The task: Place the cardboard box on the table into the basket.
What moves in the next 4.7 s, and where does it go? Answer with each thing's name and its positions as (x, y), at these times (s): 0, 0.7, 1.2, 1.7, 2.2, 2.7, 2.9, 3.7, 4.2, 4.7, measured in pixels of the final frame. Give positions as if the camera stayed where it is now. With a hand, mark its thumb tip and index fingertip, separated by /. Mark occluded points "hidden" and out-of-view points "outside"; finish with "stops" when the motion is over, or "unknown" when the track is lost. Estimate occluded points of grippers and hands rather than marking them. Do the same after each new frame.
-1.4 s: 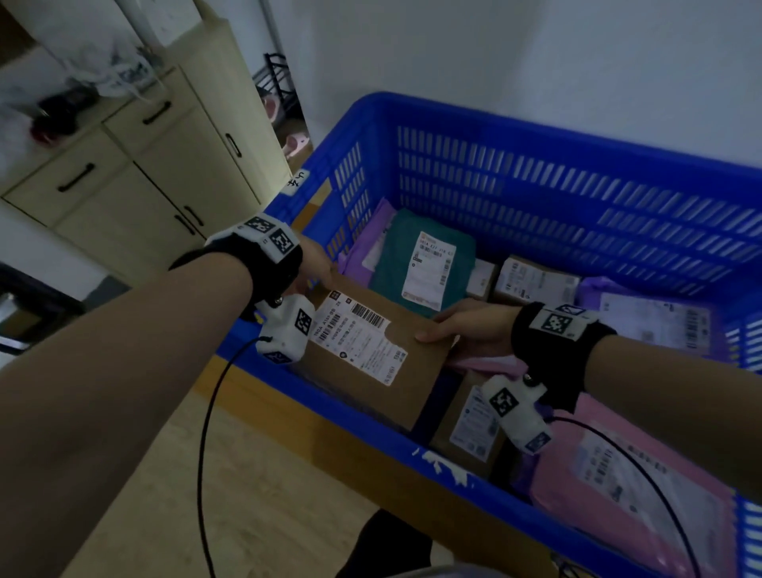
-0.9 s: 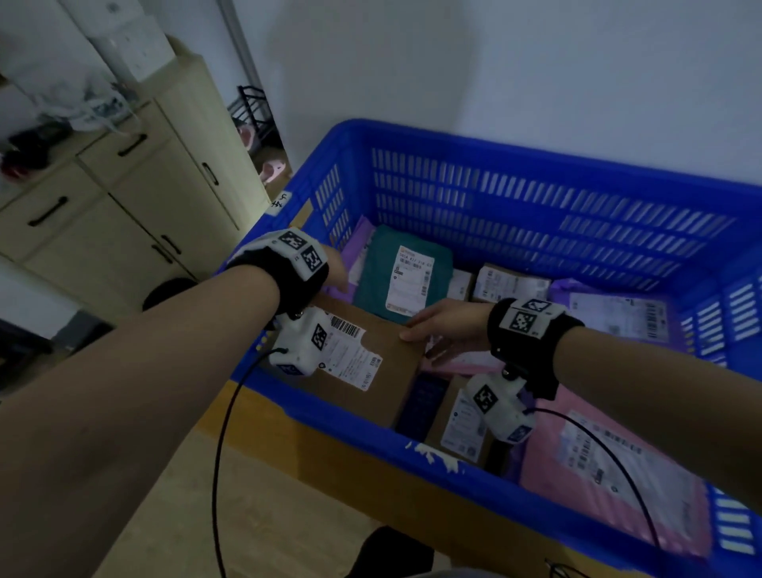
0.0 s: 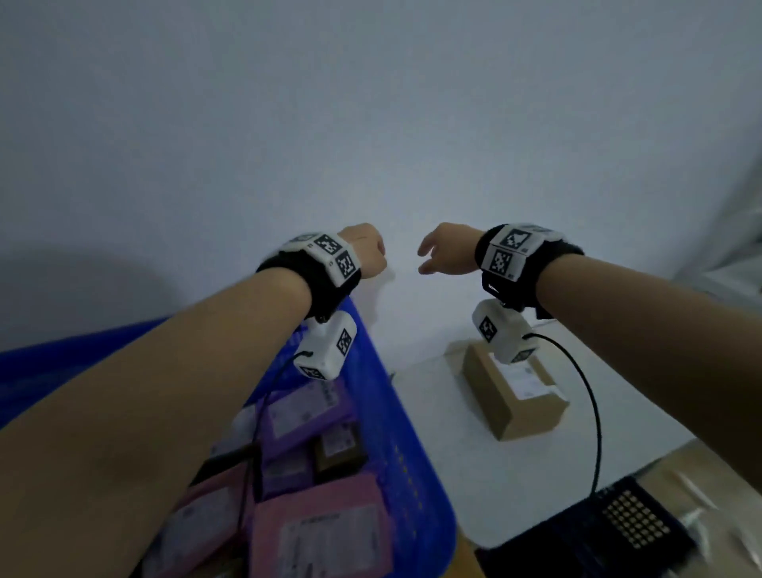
tall cardboard box with white label: (514, 390) (514, 390) (510, 382) (525, 354) (538, 257) (348, 276) (249, 326) (199, 461) (208, 487) (207, 488)
left hand: (385, 258)/(384, 252) (517, 344)/(502, 340) (504, 384)/(480, 364) (520, 371)/(501, 343) (517, 280)/(496, 243) (293, 279)/(291, 258) (180, 323)/(181, 317) (141, 494)/(146, 451) (170, 485)/(158, 476) (165, 474)/(148, 488)
right hand: (420, 264)/(423, 250) (570, 350)/(567, 338) (551, 386)/(542, 366) (568, 368)/(558, 343) (586, 276)/(584, 243) (388, 282)/(382, 252) (280, 323)/(278, 305) (218, 483)/(218, 448) (223, 491)/(234, 469) (218, 474)/(233, 465)

